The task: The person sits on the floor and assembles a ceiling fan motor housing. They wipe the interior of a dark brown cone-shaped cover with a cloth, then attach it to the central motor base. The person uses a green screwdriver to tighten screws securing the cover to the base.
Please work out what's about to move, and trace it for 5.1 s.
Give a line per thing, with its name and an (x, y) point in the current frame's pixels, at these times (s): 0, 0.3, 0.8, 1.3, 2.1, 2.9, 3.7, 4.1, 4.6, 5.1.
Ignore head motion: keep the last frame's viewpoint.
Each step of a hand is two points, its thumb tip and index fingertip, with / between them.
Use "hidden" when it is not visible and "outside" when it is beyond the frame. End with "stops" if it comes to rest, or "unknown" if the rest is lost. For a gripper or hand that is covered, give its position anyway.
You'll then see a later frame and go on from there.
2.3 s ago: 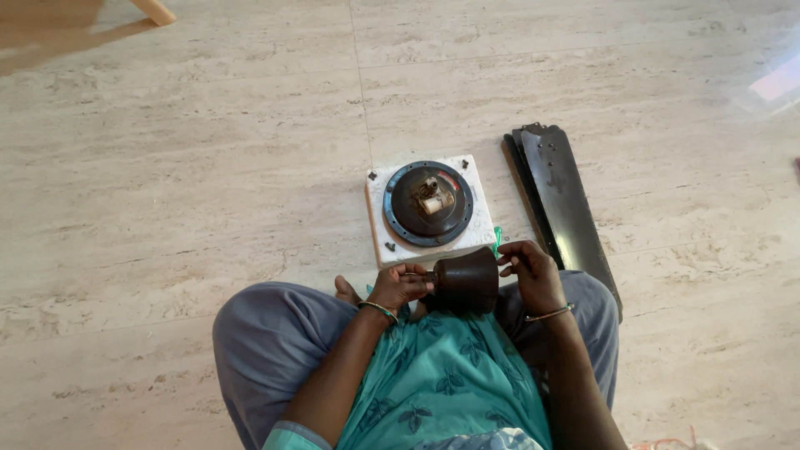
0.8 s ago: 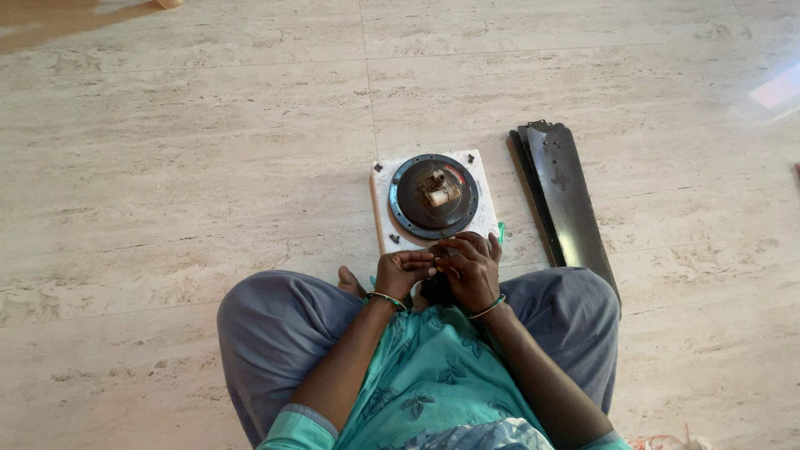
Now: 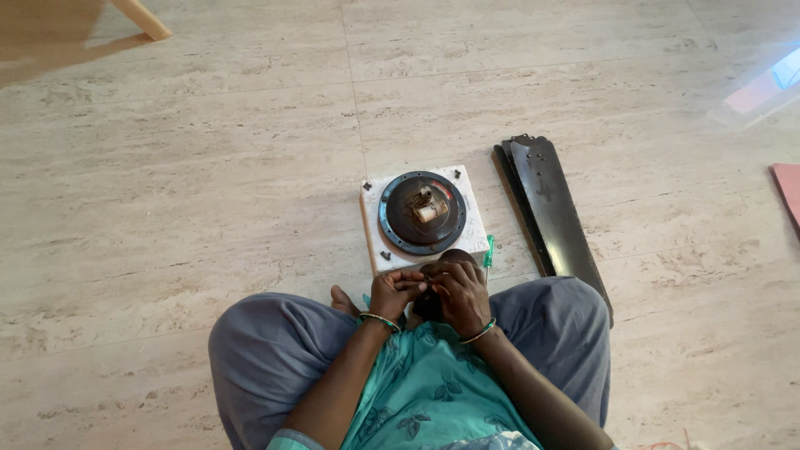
dark brown cone-shaped cover: (450, 273) (448, 266) (460, 230) (464, 241) (455, 259) (446, 262) (436, 275) stops
left hand: (424, 286)/(421, 277) (430, 280)/(425, 274) (458, 269)/(456, 257) (453, 268)/(450, 257) (436, 268)/(428, 260) (432, 271)/(426, 266) (432, 271)/(427, 261) (429, 273)/(426, 266) (426, 267)/(421, 266) (426, 270)/(418, 275)
right hand: (436, 288)/(436, 281) (439, 280)/(439, 276) (470, 261)/(476, 256) (465, 265)/(468, 261) (446, 264)/(449, 260) (438, 270)/(438, 260) (443, 271)/(445, 266) stops

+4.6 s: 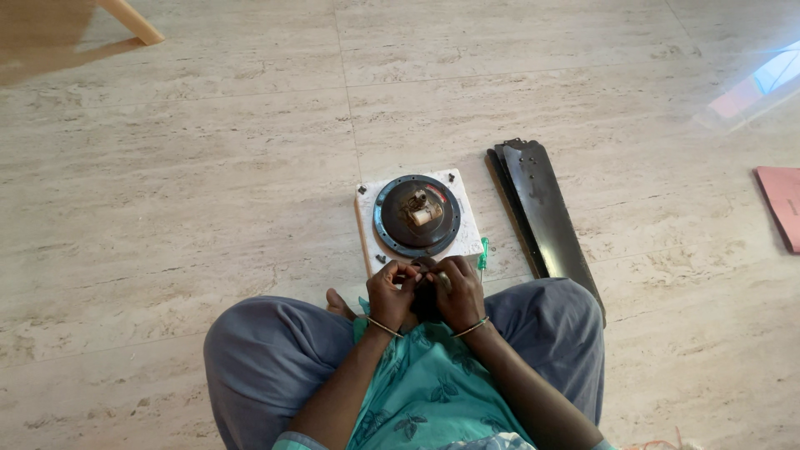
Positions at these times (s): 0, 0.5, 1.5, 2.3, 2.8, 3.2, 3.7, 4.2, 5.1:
dark brown cone-shaped cover: (426, 280) (427, 280) (440, 274) (452, 302) (448, 303) stops
green screwdriver: (484, 256) (484, 256) (484, 256) (491, 255) (467, 267) (463, 268) (463, 269) (466, 268) (460, 271)
left hand: (419, 273)/(414, 272) (419, 276)/(411, 281) (404, 263)/(393, 270) (427, 276)/(433, 267) (429, 278)/(435, 269) stops
right hand: (434, 275)/(438, 270) (432, 277)/(434, 273) (491, 256)/(499, 237) (494, 253)/(525, 233) (462, 270)/(488, 252) (461, 272)/(484, 253) (462, 273)/(483, 254) (464, 271)/(487, 253) (464, 274)/(479, 255)

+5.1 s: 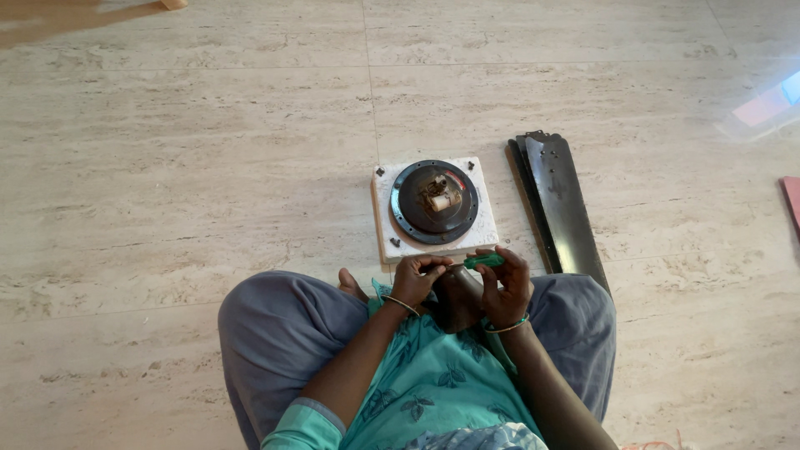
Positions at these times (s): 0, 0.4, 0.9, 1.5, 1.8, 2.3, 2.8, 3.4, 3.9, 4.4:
green screwdriver: (479, 261) (474, 264) (482, 259) (473, 261) (472, 262) (476, 267) (469, 269) (474, 269) (483, 278) (485, 278)
right hand: (478, 265)/(495, 246) (476, 267)/(490, 250) (483, 261)/(502, 247) (477, 265)/(487, 251) (478, 267)/(484, 252) (478, 274)/(483, 260) (476, 273)/(475, 265) (475, 279)/(486, 264) (482, 281)/(505, 280) (488, 289)/(503, 276)

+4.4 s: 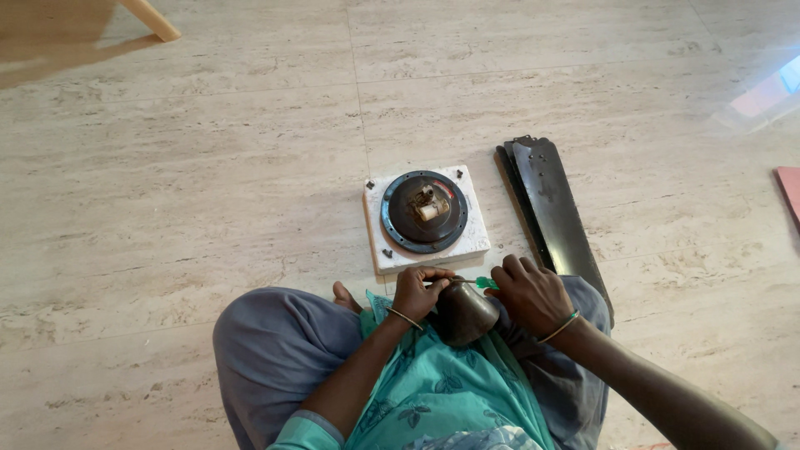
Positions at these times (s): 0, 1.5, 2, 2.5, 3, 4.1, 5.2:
dark brown cone-shaped cover: (465, 312) (465, 315) (463, 314) (463, 316) (464, 315) (465, 315) (427, 197)
green screwdriver: (482, 283) (496, 290) (491, 284) (490, 285) (488, 284) (489, 286) (509, 237)
left hand: (447, 282)/(452, 275) (447, 284)/(447, 272) (447, 283)/(452, 277) (449, 284)/(453, 277) (447, 284)/(451, 276) (450, 288)/(451, 270) (421, 179)/(420, 167)
right hand: (486, 293)/(501, 280) (491, 291)/(502, 289) (493, 291)/(496, 283) (493, 290)/(498, 284) (490, 290)/(498, 285) (485, 287)/(502, 287) (509, 238)/(514, 243)

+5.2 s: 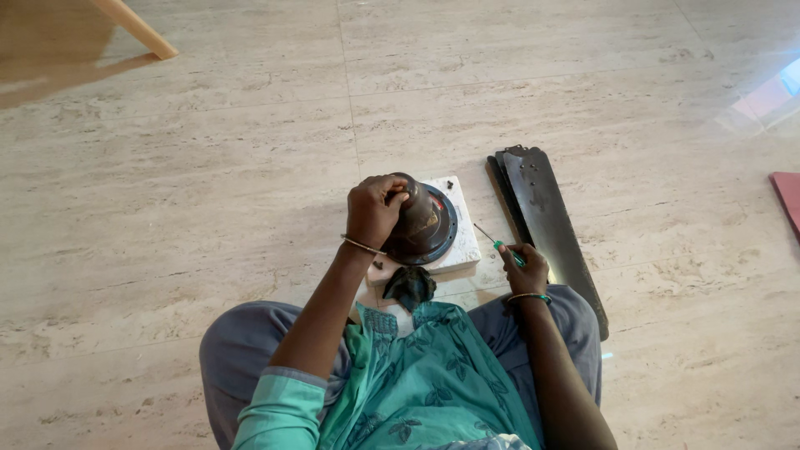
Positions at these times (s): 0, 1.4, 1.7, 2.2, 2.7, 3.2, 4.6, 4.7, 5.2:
dark brown cone-shaped cover: (412, 210) (423, 221) (425, 232) (426, 225) (427, 228) (428, 227) (419, 223) stops
left hand: (407, 193)/(404, 181) (425, 215)/(427, 198) (430, 219)/(437, 205) (458, 250)/(460, 228) (460, 256)/(463, 240) (461, 256)/(464, 241) (443, 241)/(443, 231) stops
right hand: (500, 247)/(506, 252) (460, 228)/(462, 218) (440, 221)/(440, 215) (467, 249)/(464, 244) (468, 251)/(466, 248) (470, 252)/(465, 249) (452, 241)/(451, 238) stops

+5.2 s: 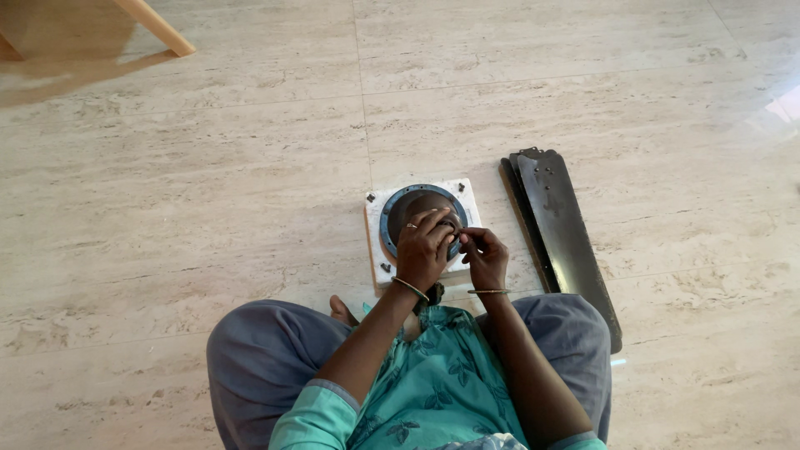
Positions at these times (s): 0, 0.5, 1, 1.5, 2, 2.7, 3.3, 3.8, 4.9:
dark brown cone-shaped cover: (429, 220) (433, 230) (434, 227) (434, 228) (432, 228) (433, 228) (433, 220) (420, 191) (425, 215)
green screwdriver: hidden hidden hidden hidden hidden hidden (491, 275) (491, 275) (495, 250)
left hand: (451, 234)/(450, 229) (441, 214)/(439, 214) (442, 218)/(439, 217) (440, 216)/(439, 216) (440, 218)/(440, 218) (438, 217)/(439, 213) (447, 235)/(428, 193) (423, 193)/(394, 161) (439, 232)/(419, 184)
right hand: (462, 235)/(461, 232) (450, 214)/(453, 215) (453, 216)/(455, 217) (451, 221)/(455, 214) (452, 216)/(453, 216) (448, 215)/(450, 215) (526, 237)/(527, 229) (515, 244)/(514, 239) (492, 267)/(500, 260)

